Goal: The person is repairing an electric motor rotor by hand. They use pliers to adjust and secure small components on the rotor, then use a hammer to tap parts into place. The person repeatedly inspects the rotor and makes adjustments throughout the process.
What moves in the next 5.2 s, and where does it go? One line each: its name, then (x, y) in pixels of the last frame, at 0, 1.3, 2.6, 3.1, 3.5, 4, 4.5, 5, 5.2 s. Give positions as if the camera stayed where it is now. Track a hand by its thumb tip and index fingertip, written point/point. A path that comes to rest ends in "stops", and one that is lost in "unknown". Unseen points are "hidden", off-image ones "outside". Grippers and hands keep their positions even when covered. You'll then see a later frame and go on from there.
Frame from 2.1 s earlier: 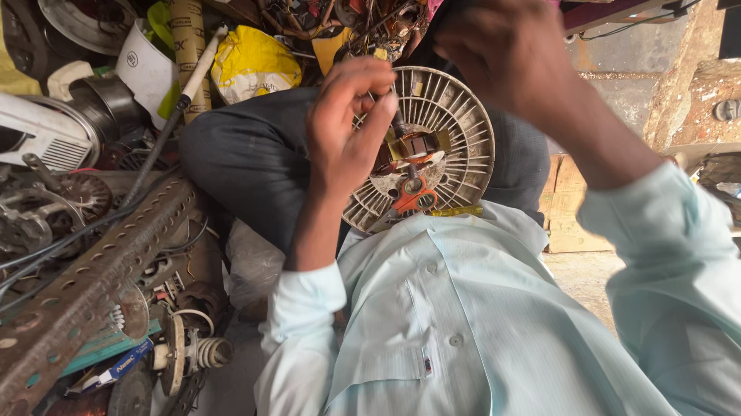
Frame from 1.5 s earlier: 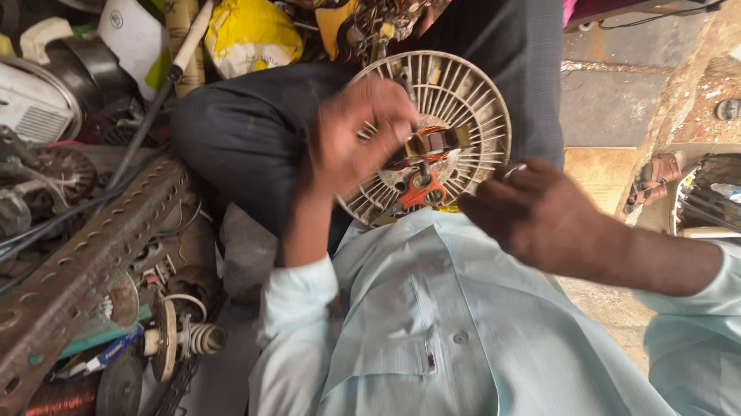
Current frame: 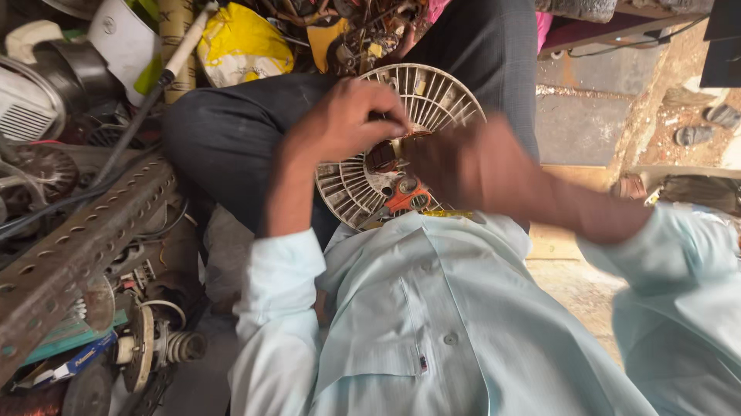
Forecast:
motor rotor with copper windings: (396, 151) (418, 149) (416, 146) (426, 150) (416, 146) (416, 154) (430, 148) (419, 144) (428, 148)
left hand: (404, 130)/(407, 122) (398, 119)/(395, 115) (420, 101)/(404, 95) (424, 169)/(424, 167) (423, 190)/(422, 168) (425, 111)/(409, 104) (427, 172)/(421, 173) (427, 172)/(441, 155) (419, 171)/(423, 161)
right hand: (431, 175)/(433, 170) (415, 67)/(417, 62) (429, 63)/(422, 54) (433, 86)/(439, 78) (459, 196)/(445, 185) (428, 45)/(432, 40) (427, 96)/(433, 87) (475, 144)/(478, 132) (428, 69)/(428, 62)

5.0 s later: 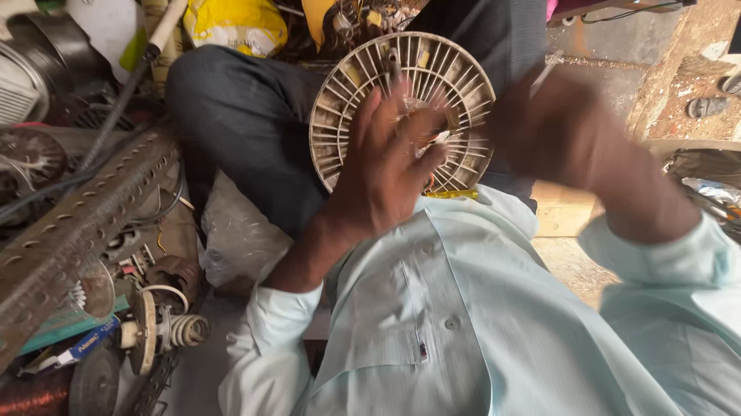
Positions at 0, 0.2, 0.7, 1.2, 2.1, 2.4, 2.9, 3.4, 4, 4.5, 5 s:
motor rotor with copper windings: (424, 127) (434, 132) (423, 123) (390, 137) (434, 130) (431, 130) (387, 135) (421, 130) (419, 132) (414, 135) (416, 145)
left hand: (433, 158)/(448, 139) (424, 157)/(429, 146) (430, 160)/(430, 143) (404, 109)/(402, 99) (422, 137)/(429, 123) (434, 170)/(426, 151) (393, 101)/(388, 95) (418, 166)/(412, 152) (429, 171)/(430, 158) (389, 106)/(394, 99) (404, 170)/(387, 120)
right hand: (484, 126)/(488, 113) (434, 45)/(434, 37) (475, 148)/(466, 140) (434, 143)/(416, 138) (558, 140)/(574, 130) (512, 65)/(517, 57) (428, 153)/(438, 145) (437, 90)/(432, 87) (482, 121)/(479, 106) (442, 186)/(451, 186) (434, 66)/(435, 59)

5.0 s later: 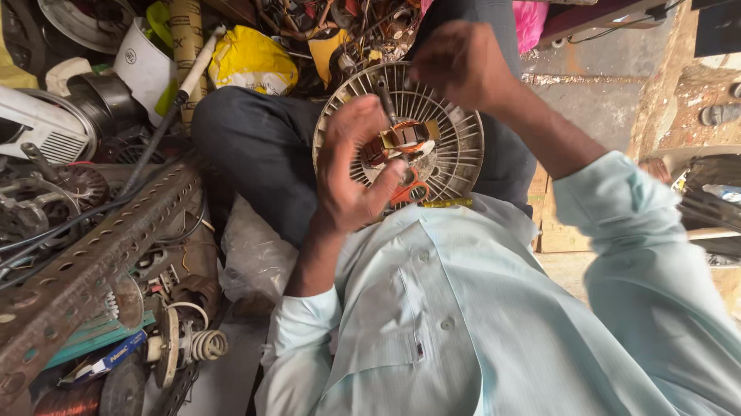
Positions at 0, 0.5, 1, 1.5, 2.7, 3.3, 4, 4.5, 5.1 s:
motor rotor with copper windings: (402, 138) (396, 144) (402, 140) (404, 138) (416, 152) (414, 142) (413, 148) (413, 148) (398, 150)
left hand: (394, 163)/(374, 116) (391, 165)/(349, 100) (389, 166)/(394, 149) (403, 165)/(400, 152) (415, 177)/(407, 153) (421, 172)/(406, 142) (429, 176)/(407, 148) (428, 170)/(412, 132) (386, 183)/(392, 166)
right hand: (420, 74)/(420, 69) (435, 139)/(410, 104) (405, 172)/(388, 127) (407, 163)/(395, 128) (405, 187)/(390, 141) (403, 166)/(391, 127) (403, 174)/(389, 134) (408, 170)/(395, 133) (421, 155)/(398, 135)

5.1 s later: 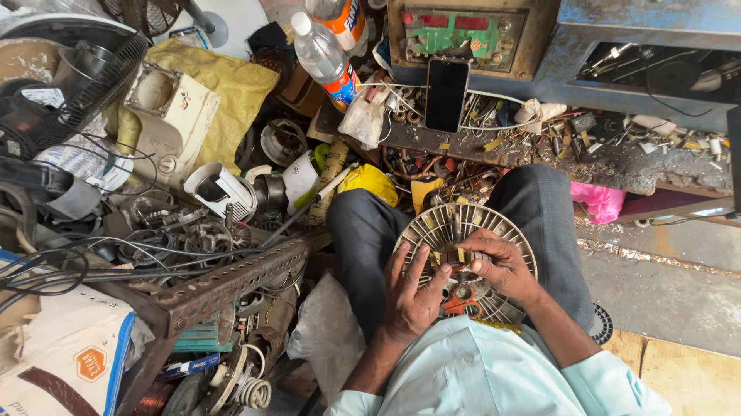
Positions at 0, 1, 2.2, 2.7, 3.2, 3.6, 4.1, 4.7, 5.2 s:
left hand: (441, 280)/(447, 265) (434, 278)/(429, 262) (413, 244)/(397, 221) (386, 252)/(374, 236) (386, 253)/(374, 238) (386, 252)/(374, 236) (387, 249)/(376, 233) (391, 221)/(378, 206) (400, 184)/(398, 179)
right hand: (473, 267)/(458, 249) (454, 277)/(455, 252) (539, 226)/(535, 213) (548, 219)/(544, 209) (548, 220)/(544, 211) (548, 217)/(544, 208) (550, 220)/(549, 211) (556, 219)/(554, 211) (529, 213)/(532, 210)

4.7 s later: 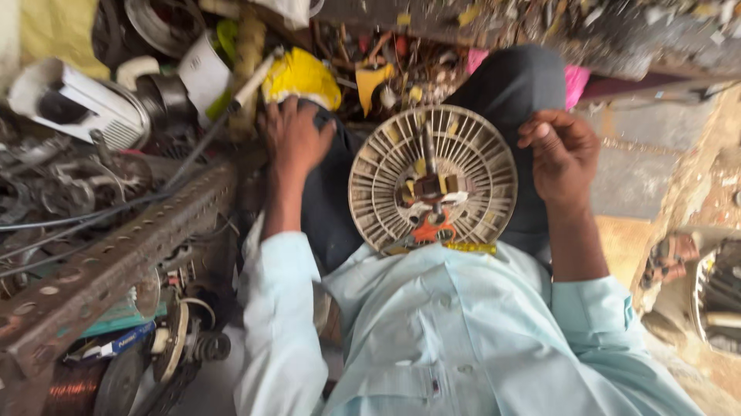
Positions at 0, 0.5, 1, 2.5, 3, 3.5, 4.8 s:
orange-handled scissors: (430, 232) (430, 232) (430, 232) (430, 232) (430, 232) (430, 232) (422, 203)
tan insulation paper piece: hidden hidden hidden hidden (497, 136) (381, 171) (379, 154)
left hand: (333, 128)/(313, 107) (340, 72)/(337, 65) (250, 75)/(238, 83) (376, 118)/(370, 113) (441, 137)/(439, 97) (378, 177)/(369, 154) (373, 161)/(357, 146)
right hand: (540, 127)/(539, 116) (509, 120)/(513, 115) (506, 133)/(508, 124) unknown

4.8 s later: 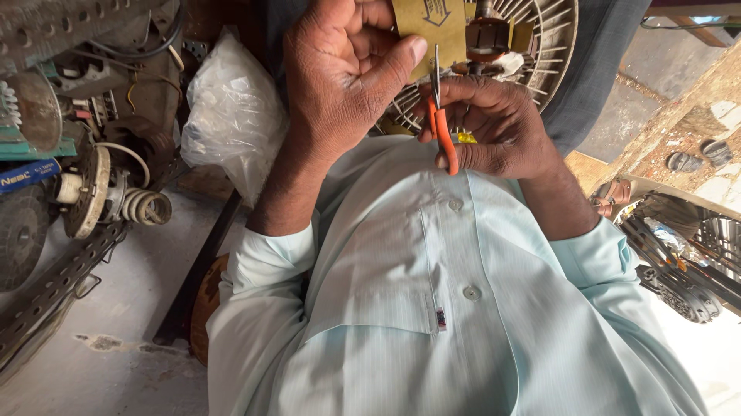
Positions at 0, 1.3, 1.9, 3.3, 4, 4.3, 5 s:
tan insulation paper piece: (431, 31) (437, 45) (446, 55) (444, 92) (485, 140) (486, 166) (530, 110)
left hand: (417, 40)/(403, 7) (424, 47)/(415, 16) (434, 66)/(430, 36) (459, 101)/(465, 65) (463, 153)/(468, 139) (478, 182)/(492, 159) (514, 122)/(536, 108)
right hand: (446, 164)/(434, 94) (443, 174)/(431, 112) (442, 171)/(435, 109) (438, 172)/(436, 123) (504, 174)/(494, 150) (499, 160)/(497, 143) (526, 131)/(533, 121)

